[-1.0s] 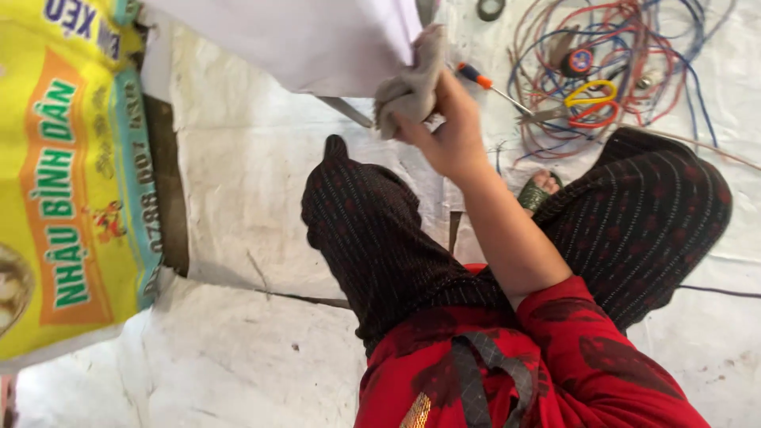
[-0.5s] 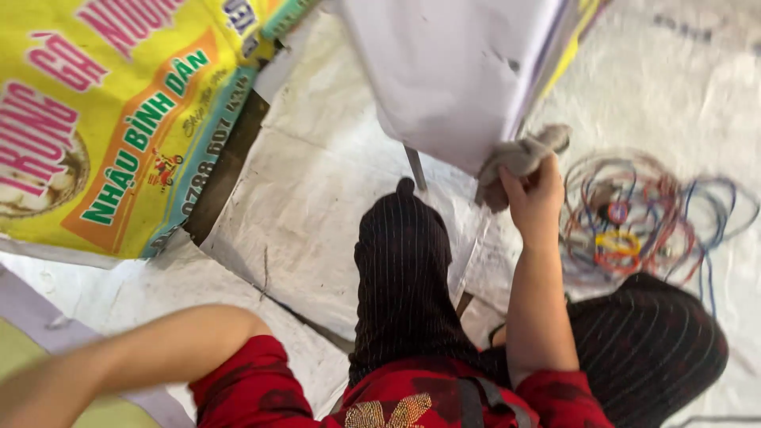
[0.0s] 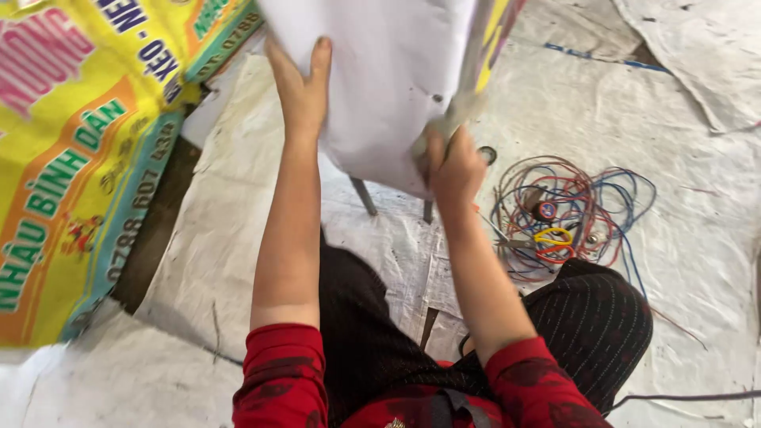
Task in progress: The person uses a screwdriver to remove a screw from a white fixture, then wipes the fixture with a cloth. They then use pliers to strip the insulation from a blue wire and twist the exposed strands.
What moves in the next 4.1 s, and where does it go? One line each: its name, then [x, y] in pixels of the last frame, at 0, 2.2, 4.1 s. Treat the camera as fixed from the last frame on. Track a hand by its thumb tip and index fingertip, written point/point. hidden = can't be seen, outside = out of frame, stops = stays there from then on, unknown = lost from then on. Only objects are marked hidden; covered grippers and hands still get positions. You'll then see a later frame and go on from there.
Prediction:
white-sided signboard on metal legs: [386, 83] [362, 86] [362, 86]
grey cloth: [442, 133] hidden [489, 70]

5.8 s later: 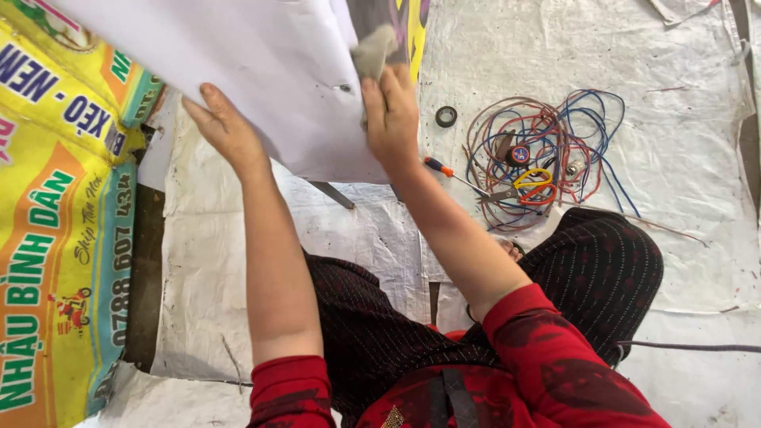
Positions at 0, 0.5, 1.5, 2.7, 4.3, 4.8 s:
white-sided signboard on metal legs: [279, 77] [270, 93] [279, 82] [278, 104] hidden [320, 102]
grey cloth: [373, 55] [383, 107] [407, 168] [414, 184] [429, 233] [439, 229]
left hand: [206, 91]/[195, 79] [173, 92]/[131, 85] [172, 88]/[134, 73] [173, 85]/[131, 83] unknown
right hand: [367, 86]/[362, 73] [375, 134]/[371, 119] [414, 145]/[408, 148] [424, 163]/[419, 163] [448, 216]/[451, 214] [457, 221]/[461, 214]

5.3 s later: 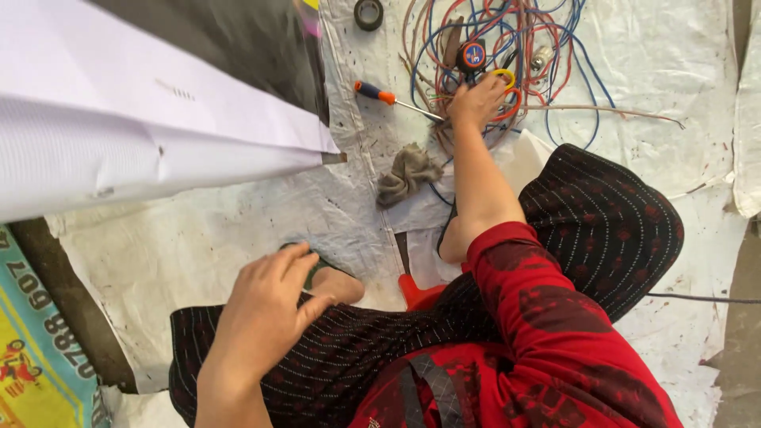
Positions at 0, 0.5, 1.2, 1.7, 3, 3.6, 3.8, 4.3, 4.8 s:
black tape measure: [472, 56] [473, 49] [430, 84] [427, 95] [471, 86] stops
white plastic bag: [523, 158] [523, 158] [523, 158] [523, 158] [526, 210] [540, 111] [473, 68] [318, 70] [320, 62]
left hand: [329, 295]/[314, 256] [326, 295]/[304, 253] [324, 289]/[309, 241] [330, 294]/[309, 244] [315, 313]/[301, 270] [319, 305]/[304, 260] [337, 303]/[321, 255] [357, 323]/[344, 255] [340, 324]/[326, 260]
right hand: [466, 86]/[488, 74] [452, 67]/[474, 38] [428, 87]/[431, 83] [445, 108]/[449, 85] [516, 198]/[513, 160] [562, 80]/[582, 80] [506, 16]/[507, 4] [302, 19]/[302, 18] [444, 66]/[449, 44]

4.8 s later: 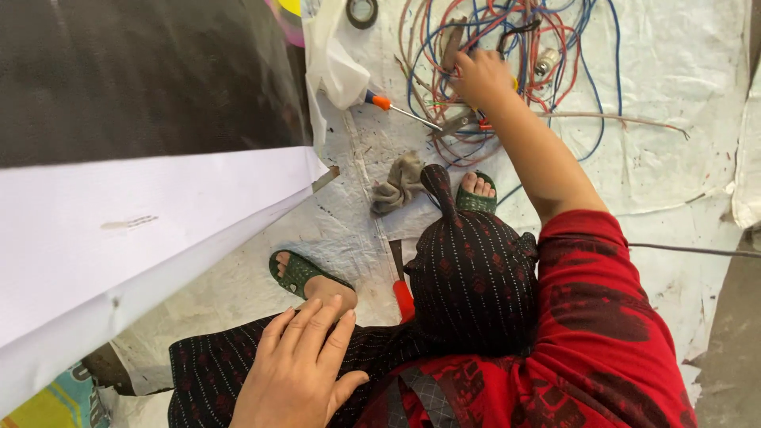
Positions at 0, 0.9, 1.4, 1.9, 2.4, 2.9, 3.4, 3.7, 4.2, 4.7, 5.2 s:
scissors with yellow and orange handles: [473, 113] [470, 119] [661, 132] [645, 269] [735, 280] outside [693, 282] [687, 278] [691, 276] [711, 271] [612, 236]
blue wire: [535, 71] [535, 71] [535, 71] [535, 71] [510, 156] [467, 174] [451, 200] [454, 214] [485, 241] [499, 244] [620, 314]
left hand: [366, 380]/[351, 315] [398, 341]/[380, 287] [383, 200]/[375, 188] [414, 140]/[417, 135] [427, 153]/[425, 147] [362, 155]/[352, 148] [393, 230]/[394, 222] [380, 236]/[382, 232] [408, 182]/[413, 162] [438, 178]/[438, 162] [564, 255]/[564, 239]
right hand: [454, 83]/[461, 60] [491, 134]/[489, 124] [742, 159]/[702, 153] [661, 271]/[658, 245] [756, 356]/outside outside [756, 335]/[691, 268] [743, 318]/[684, 269] [753, 323]/[701, 270] [701, 297]/[738, 248] [603, 285]/[678, 258]

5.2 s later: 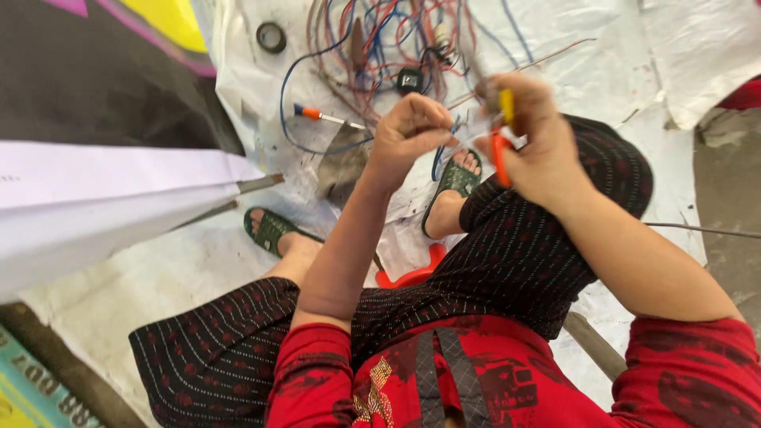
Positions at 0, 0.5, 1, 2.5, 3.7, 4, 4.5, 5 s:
scissors with yellow and orange handles: [497, 113] [482, 69] [474, 65] [480, 79] [481, 76] [477, 78] [462, 92] [500, 60]
blue wire: [386, 107] [390, 98] [363, 88] [355, 93] [352, 94] [350, 96] [352, 96] [360, 88]
left hand: [445, 138]/[435, 121] [458, 129]/[452, 118] [405, 96]/[407, 92] [445, 129]/[448, 110] [448, 129]/[443, 115] [451, 127]/[445, 125] [439, 128]/[441, 127] [425, 121]/[434, 104]
right hand: [479, 146]/[501, 83] [467, 106]/[487, 37] [462, 84]/[477, 42] [469, 119]/[471, 44] [465, 111]/[473, 36] [462, 113]/[472, 41] [457, 119]/[451, 50] [478, 91]/[504, 16]

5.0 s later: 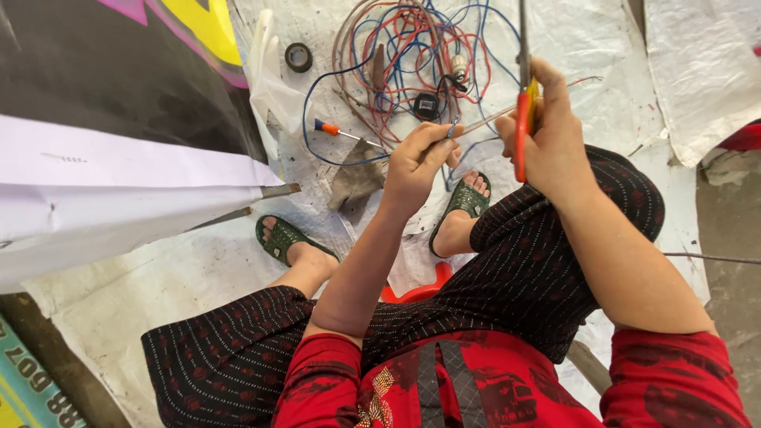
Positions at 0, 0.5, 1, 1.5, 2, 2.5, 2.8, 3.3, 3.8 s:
scissors with yellow and orange handles: [526, 97] [470, 130] [490, 113] [464, 129] [463, 129] [465, 128] [477, 125] stops
blue wire: [404, 113] [408, 115] [405, 112] [388, 114] [389, 114] [380, 113] [382, 115] [385, 115] [388, 111]
left hand: [449, 147]/[459, 132] [456, 149]/[458, 150] [459, 145]/[466, 137] [413, 127]/[414, 111] [421, 129]/[424, 117] [427, 127]/[431, 121] [427, 126]/[430, 115] [422, 120]/[423, 106] [429, 128]/[427, 110]
right hand: [502, 124]/[532, 59] [466, 141]/[471, 93] [488, 143]/[495, 70] [459, 171]/[462, 96] [459, 180]/[459, 95] [461, 169]/[463, 100] [458, 175]/[478, 87] [464, 180]/[465, 99] [464, 169]/[469, 98]

